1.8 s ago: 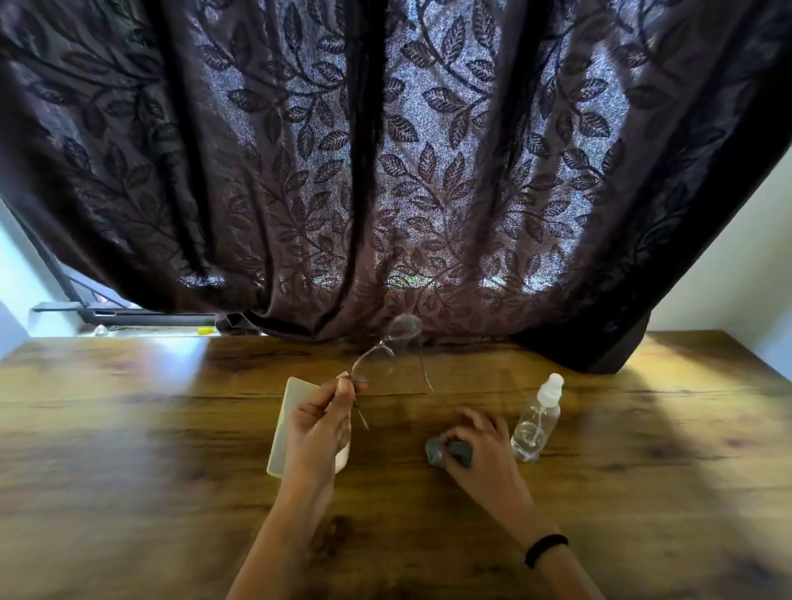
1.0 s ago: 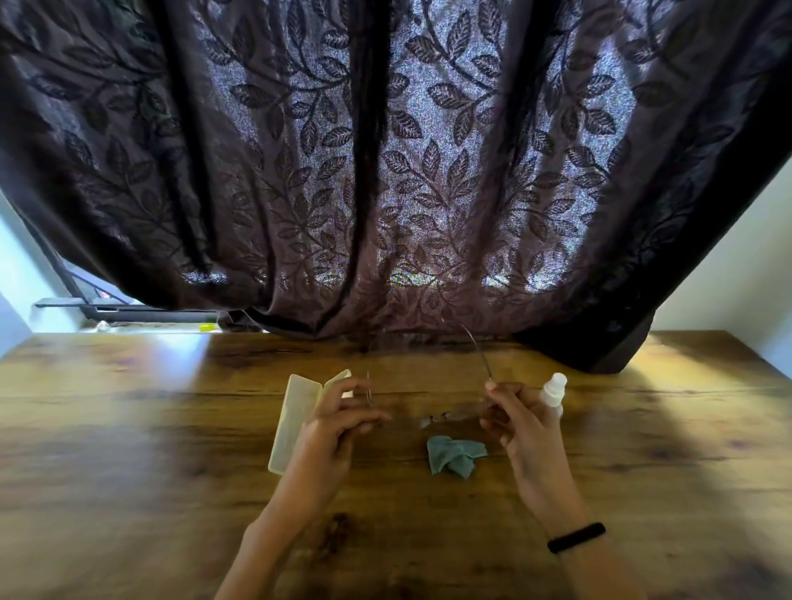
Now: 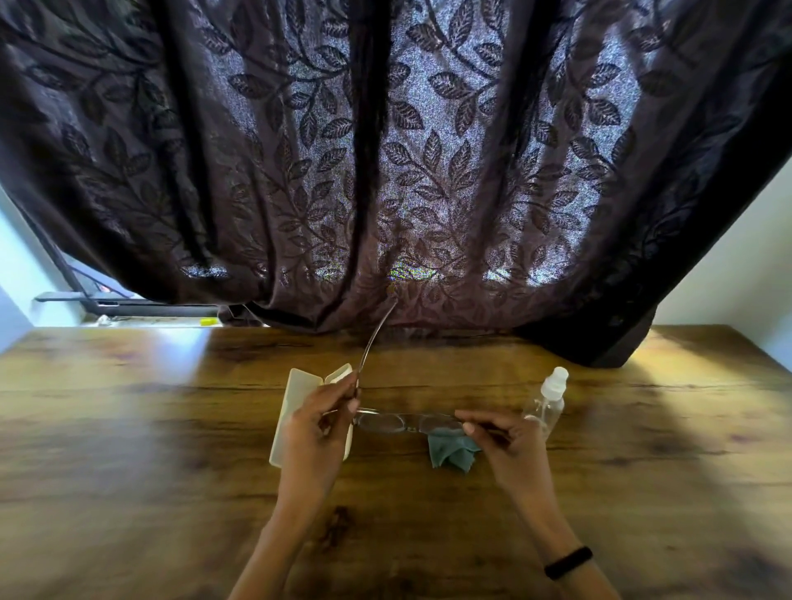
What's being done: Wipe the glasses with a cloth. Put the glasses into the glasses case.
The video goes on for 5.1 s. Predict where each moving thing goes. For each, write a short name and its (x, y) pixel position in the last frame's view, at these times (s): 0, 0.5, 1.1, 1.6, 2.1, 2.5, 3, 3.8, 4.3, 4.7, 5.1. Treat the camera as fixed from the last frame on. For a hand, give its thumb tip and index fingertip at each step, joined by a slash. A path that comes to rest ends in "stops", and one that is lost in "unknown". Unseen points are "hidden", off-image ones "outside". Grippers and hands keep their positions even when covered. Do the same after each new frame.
thin-framed eyeglasses: (411, 423) (412, 425) (327, 382) (310, 406) (332, 415) (335, 419) (330, 413) (332, 412) (324, 404) (335, 391) (333, 414)
left hand: (356, 404)/(357, 372) (361, 431)/(386, 405) (312, 425)/(312, 398) (279, 434)/(297, 411) (335, 443)/(326, 411) (343, 449)/(325, 411) (343, 459)/(320, 408) (337, 449)/(324, 414) (313, 445)/(318, 408) (338, 420)/(342, 389) (448, 459)/(447, 426)
right hand: (464, 426)/(457, 409) (463, 414)/(469, 398) (362, 330)/(355, 316) (325, 350)/(323, 348) (346, 367)/(344, 372) (363, 378)/(355, 372) (367, 381)/(356, 375) (371, 372)/(360, 362) (390, 373)/(381, 360) (452, 406)/(443, 392) (464, 459)/(456, 436)

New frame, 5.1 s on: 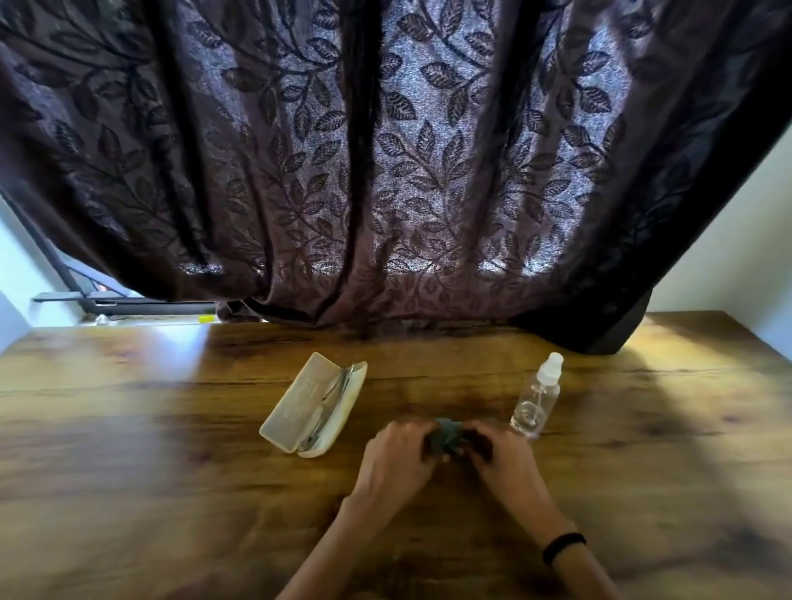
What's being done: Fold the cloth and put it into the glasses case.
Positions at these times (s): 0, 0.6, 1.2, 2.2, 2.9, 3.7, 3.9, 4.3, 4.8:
teal cleaning cloth: (447, 438) (447, 420) (426, 418) (436, 443) (453, 426) (418, 406) (411, 354) (427, 412) (427, 460)
left hand: (448, 445)/(446, 414) (423, 394)/(430, 390) (397, 380)/(405, 376) (406, 396)/(417, 392) (446, 407)/(441, 366) (400, 355)/(404, 354) (382, 314)/(386, 314) (390, 405)/(400, 398) (398, 470)/(405, 461)
right hand: (463, 446)/(455, 424) (456, 406)/(453, 409) (449, 419)/(451, 400) (426, 418)/(427, 416) (447, 382)/(443, 385) (450, 404)/(451, 396) (455, 346)/(459, 351) (474, 398)/(464, 394) (465, 499)/(464, 498)

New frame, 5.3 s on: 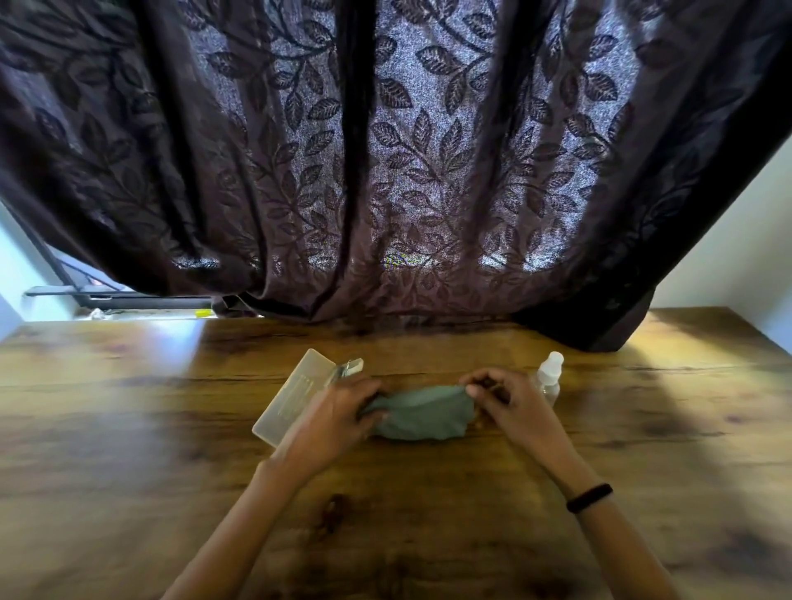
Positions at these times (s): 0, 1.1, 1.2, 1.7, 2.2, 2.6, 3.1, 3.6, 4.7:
teal cleaning cloth: (423, 413) (421, 445) (420, 444) (415, 436) stops
left hand: (387, 413)/(395, 392) (382, 454)/(397, 447) (381, 437)/(397, 431) (370, 412)/(383, 406) (370, 414)/(383, 405) (368, 455)/(386, 419) (381, 452)/(382, 425) (378, 420)/(381, 415) (391, 444)/(395, 426)
right hand: (466, 386)/(458, 384) (471, 457)/(463, 458) (464, 435)/(457, 437) (456, 397)/(453, 406) (455, 397)/(454, 406) (469, 437)/(464, 435) (466, 432)/(467, 433) (462, 435)/(463, 431) (466, 437)/(463, 421)

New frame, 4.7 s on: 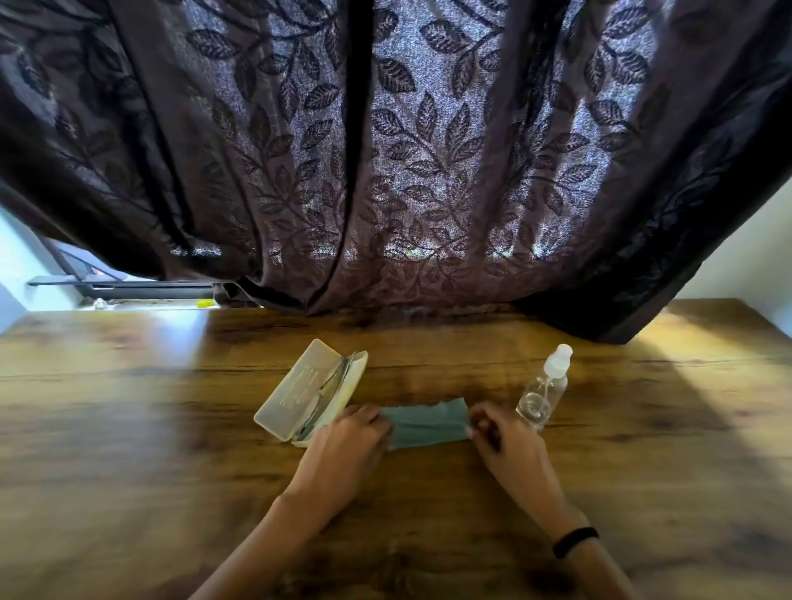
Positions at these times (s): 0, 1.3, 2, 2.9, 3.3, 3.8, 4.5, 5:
teal cleaning cloth: (422, 424) (414, 425) (417, 412) (411, 412) (377, 416) (387, 413) (375, 381) (309, 378)
left hand: (394, 436)/(397, 418) (359, 494)/(373, 461) (366, 412)/(377, 396) (398, 445)/(410, 405) (376, 442)/(382, 425) (376, 428)/(380, 396) (392, 412)/(369, 371) (301, 383)/(296, 369)
right hand: (469, 430)/(467, 413) (469, 435)/(464, 427) (462, 390)/(457, 398) (444, 396)/(453, 396) (366, 386)/(371, 390) (408, 397)/(420, 406) (375, 363)/(380, 352) (317, 350)/(323, 352)

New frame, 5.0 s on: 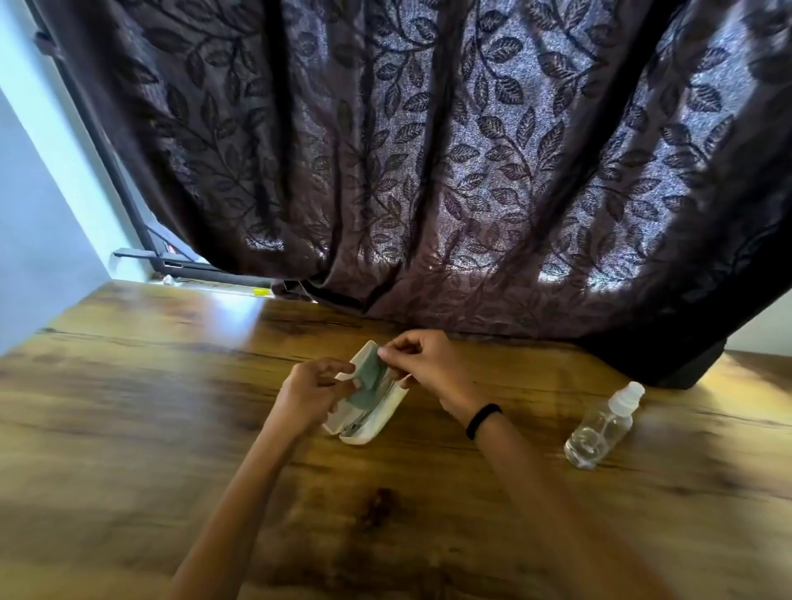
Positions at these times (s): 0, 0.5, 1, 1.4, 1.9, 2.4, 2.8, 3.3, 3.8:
thin-framed eyeglasses: (363, 418) (363, 418) (363, 418) (390, 411) (393, 414) hidden hidden hidden hidden
teal cleaning cloth: (366, 377) (375, 389) (381, 392) (392, 397) (392, 400) hidden hidden hidden hidden
translucent cream glasses case: (364, 398) (364, 398) (368, 395) (378, 397) (385, 406) (399, 409) (399, 416) stops
left hand: (358, 381)/(353, 367) (368, 395)/(363, 376) (343, 361)/(351, 361) (357, 371)/(361, 374) (387, 384)/(379, 376) (412, 398)/(392, 382) (416, 398)/(393, 382) (428, 400)/(391, 366) (582, 400)/(584, 392)
right hand: (379, 351)/(383, 354) (381, 368)/(396, 370) (396, 364)/(407, 364) (414, 391)/(426, 365) (400, 393)/(422, 369) (418, 380)/(427, 369) (406, 386)/(423, 378) (441, 393)/(442, 395) (644, 413)/(655, 407)

